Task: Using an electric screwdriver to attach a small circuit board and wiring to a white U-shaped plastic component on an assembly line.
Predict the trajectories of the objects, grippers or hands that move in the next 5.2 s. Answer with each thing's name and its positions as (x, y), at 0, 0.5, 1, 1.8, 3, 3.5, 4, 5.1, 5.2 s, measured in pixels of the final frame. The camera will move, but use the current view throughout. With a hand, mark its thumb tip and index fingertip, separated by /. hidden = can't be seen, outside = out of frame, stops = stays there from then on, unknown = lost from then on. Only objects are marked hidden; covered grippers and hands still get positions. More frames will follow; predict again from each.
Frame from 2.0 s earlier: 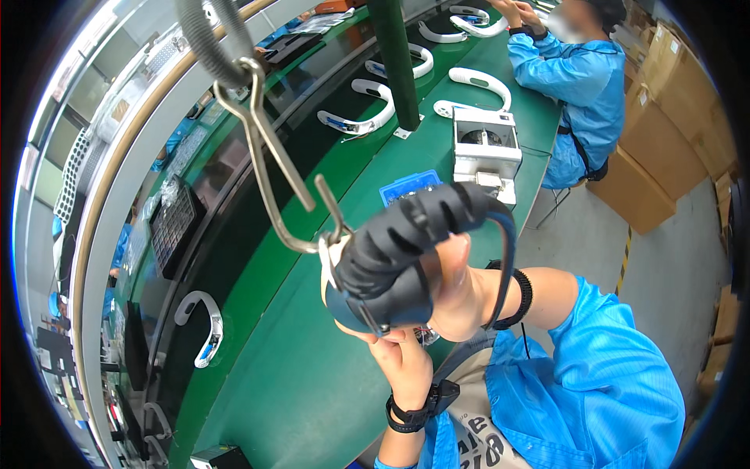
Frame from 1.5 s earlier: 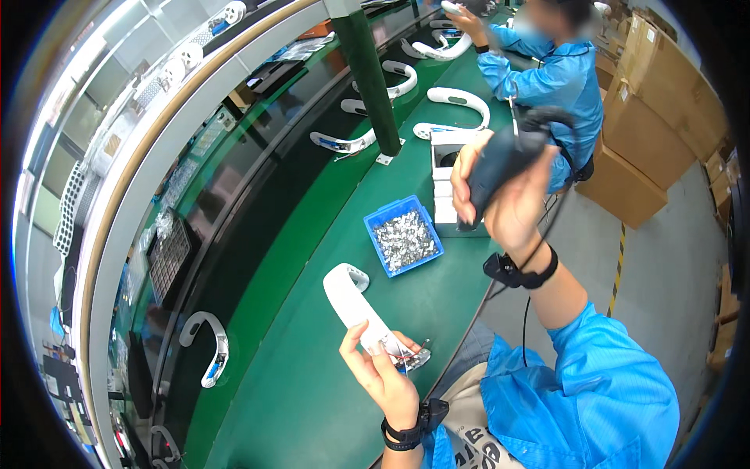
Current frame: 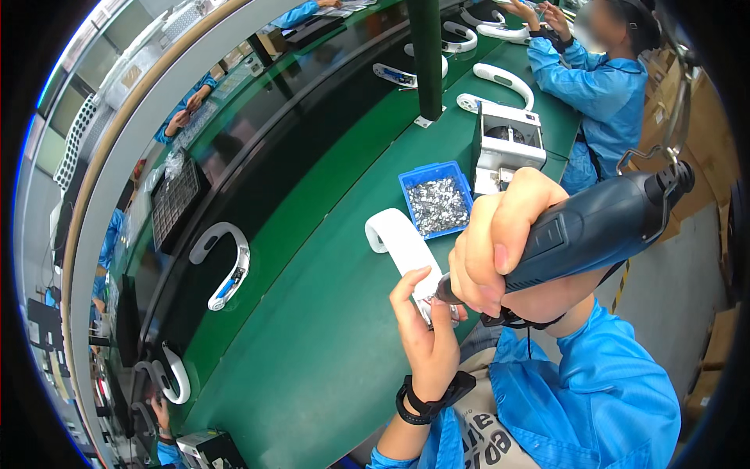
dark electric screwdriver: (568, 238) (561, 257) (538, 248) (625, 220) (361, 192) stops
white U-shaped plastic component: (405, 249) (406, 245) (400, 232) (347, 286) (450, 28) stops
white U-shaped plastic component: (241, 249) (241, 249) (241, 249) (241, 249) (252, 166) (272, 295) (281, 351) (276, 355) (272, 358)
left hand: (440, 298)/(422, 271) (442, 298)/(423, 270) (453, 295)/(423, 273) (358, 322)/(366, 321) (274, 192)/(277, 175) (310, 320)/(294, 272) (377, 359)/(351, 307) (390, 355)/(364, 304) (388, 356)/(365, 304)
right hand: (623, 213)/(507, 261) (593, 242)/(507, 282) (469, 275)/(434, 289) (671, 200)/(590, 217) (518, 207)/(531, 175) (435, 228)/(426, 215) (437, 227)/(437, 220) (404, 341)/(398, 338) (403, 343)/(399, 340)

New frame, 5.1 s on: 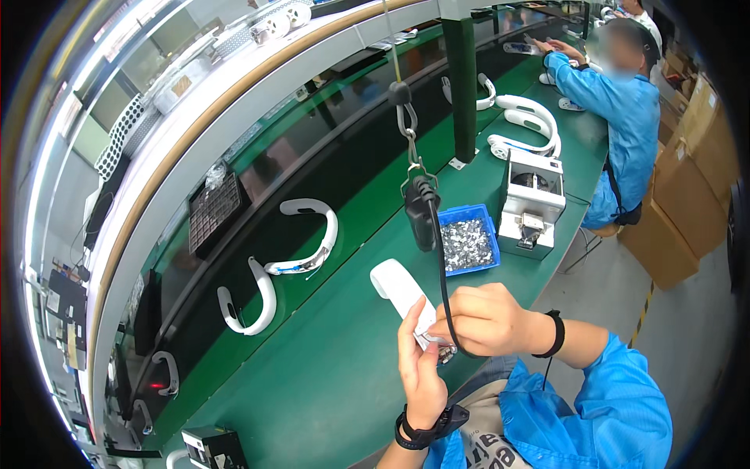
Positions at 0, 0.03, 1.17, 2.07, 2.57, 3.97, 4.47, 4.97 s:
dark electric screwdriver: (421, 211) (421, 211) (430, 223) (540, 234) (555, 236) (361, 394) (340, 394) (548, 318)
white U-shaped plastic component: (403, 293) (402, 293) (392, 312) (360, 344) (358, 344) (324, 334) (322, 321) (337, 352)
left hand: (433, 343)/(415, 301) (432, 343)/(416, 301) (404, 345)/(403, 333) (375, 376)/(377, 367) (371, 376)/(376, 367) (353, 390)/(349, 366) (360, 384)/(357, 360) (355, 385)/(355, 371)
right hand: (446, 330)/(444, 326) (445, 332)/(444, 328) (432, 266)/(419, 210) (587, 235)/(518, 238) (603, 239)/(529, 232) (389, 453)/(297, 409) (347, 459)/(309, 407) (612, 361)/(487, 315)

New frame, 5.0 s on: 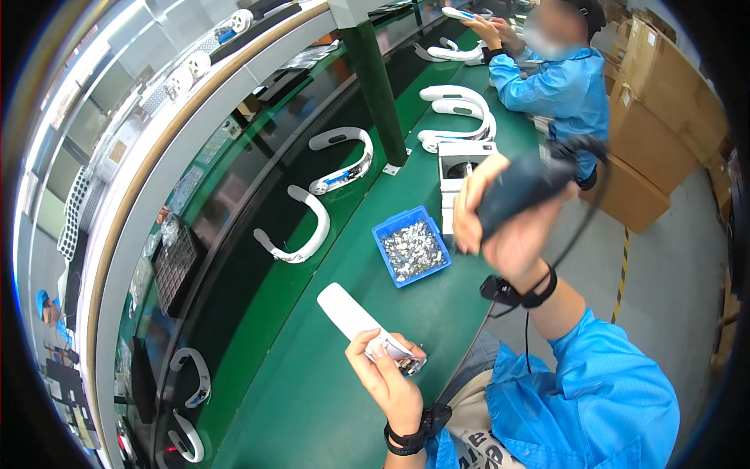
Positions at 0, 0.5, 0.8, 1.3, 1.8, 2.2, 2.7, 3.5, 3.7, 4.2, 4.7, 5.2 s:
dark electric screwdriver: (518, 193) (492, 171) (504, 203) (306, 350) (262, 331) (284, 331) (205, 415) outside (303, 468) (359, 362) (301, 335) (301, 335)
white U-shaped plastic component: (354, 319) (379, 281) (355, 307) (331, 316) (309, 316) (297, 325) (267, 360) (276, 402) (267, 394) (234, 308) stops
white U-shaped plastic component: (203, 371) (203, 371) (203, 371) (203, 371) (203, 371) (203, 371) (203, 371) (203, 371) (203, 371) (203, 371) (188, 343) (236, 428)
left hand: (381, 345)/(377, 332) (392, 334)/(382, 321) (398, 332)/(387, 320) (400, 333)/(390, 319) (396, 334)/(384, 320) (392, 339)/(382, 324) (379, 349)/(366, 334) (372, 365)/(346, 346) (344, 359)/(337, 349) (245, 294)/(225, 280) (215, 321)/(214, 314) (287, 402)/(271, 379)
right hand: (578, 191)/(473, 205) (525, 158)/(468, 184) (579, 173)/(487, 212) (536, 235)/(418, 306) (540, 234)/(408, 294) (534, 238)/(404, 286) (400, 300)/(349, 359) (469, 365)/(347, 364) (516, 309)/(401, 330) (450, 315)/(404, 312) (422, 272)/(423, 250) (391, 296)/(386, 291)

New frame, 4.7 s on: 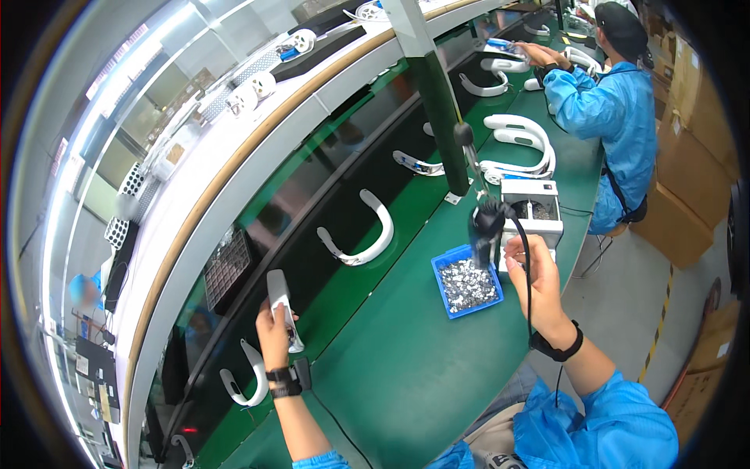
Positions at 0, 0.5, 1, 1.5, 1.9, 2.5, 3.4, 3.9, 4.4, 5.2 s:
dark electric screwdriver: (485, 232) (485, 232) (485, 232) (485, 232) (485, 232) (485, 232) (485, 232) (423, 234) (555, 225) (567, 265)
white U-shaped plastic component: (281, 305) (354, 368) (365, 374) (371, 371) (382, 369) (384, 368) (381, 367) (384, 370) (393, 357) (379, 372)
small silver metal piece: hidden hidden hidden (473, 320) (457, 347) (427, 391) (416, 393) hidden hidden hidden
left hand: (284, 304)/(282, 297) (362, 384)/(345, 361) (392, 396)/(376, 379) (393, 397)/(381, 378) (422, 387)/(393, 370) (410, 393)/(396, 369) (404, 392)/(393, 372) (402, 394)/(391, 374) (406, 390)/(395, 369) (399, 393)/(388, 374)
right hand: (509, 263)/(511, 243) (471, 291)/(467, 286) (474, 299)/(475, 290) (478, 324)/(482, 318) (436, 395)/(441, 386) (432, 392)/(436, 388) (418, 391)/(432, 387) (410, 282)/(405, 220) (546, 229)/(529, 220) (635, 259)/(514, 276)

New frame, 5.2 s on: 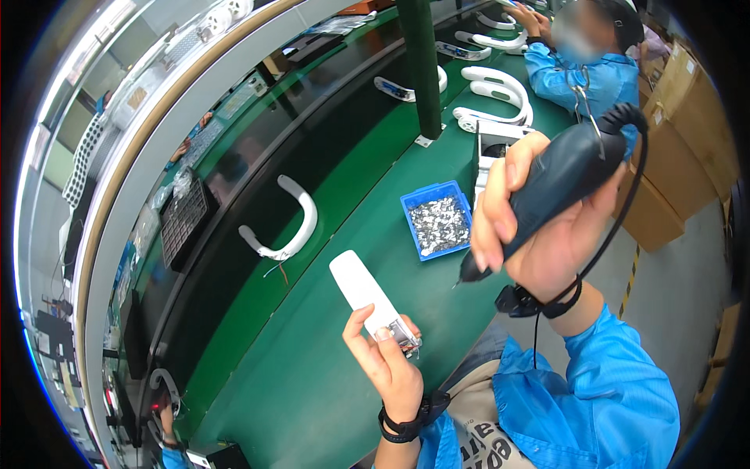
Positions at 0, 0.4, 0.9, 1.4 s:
dark electric screwdriver: (551, 193) (549, 269) (524, 285) (490, 295)
white U-shaped plastic component: (366, 295) (362, 293) (357, 293) (347, 286)
right hand: (633, 165)/(519, 174) (617, 284)/(441, 315) (502, 335)/(410, 330) (426, 355)/(376, 349)

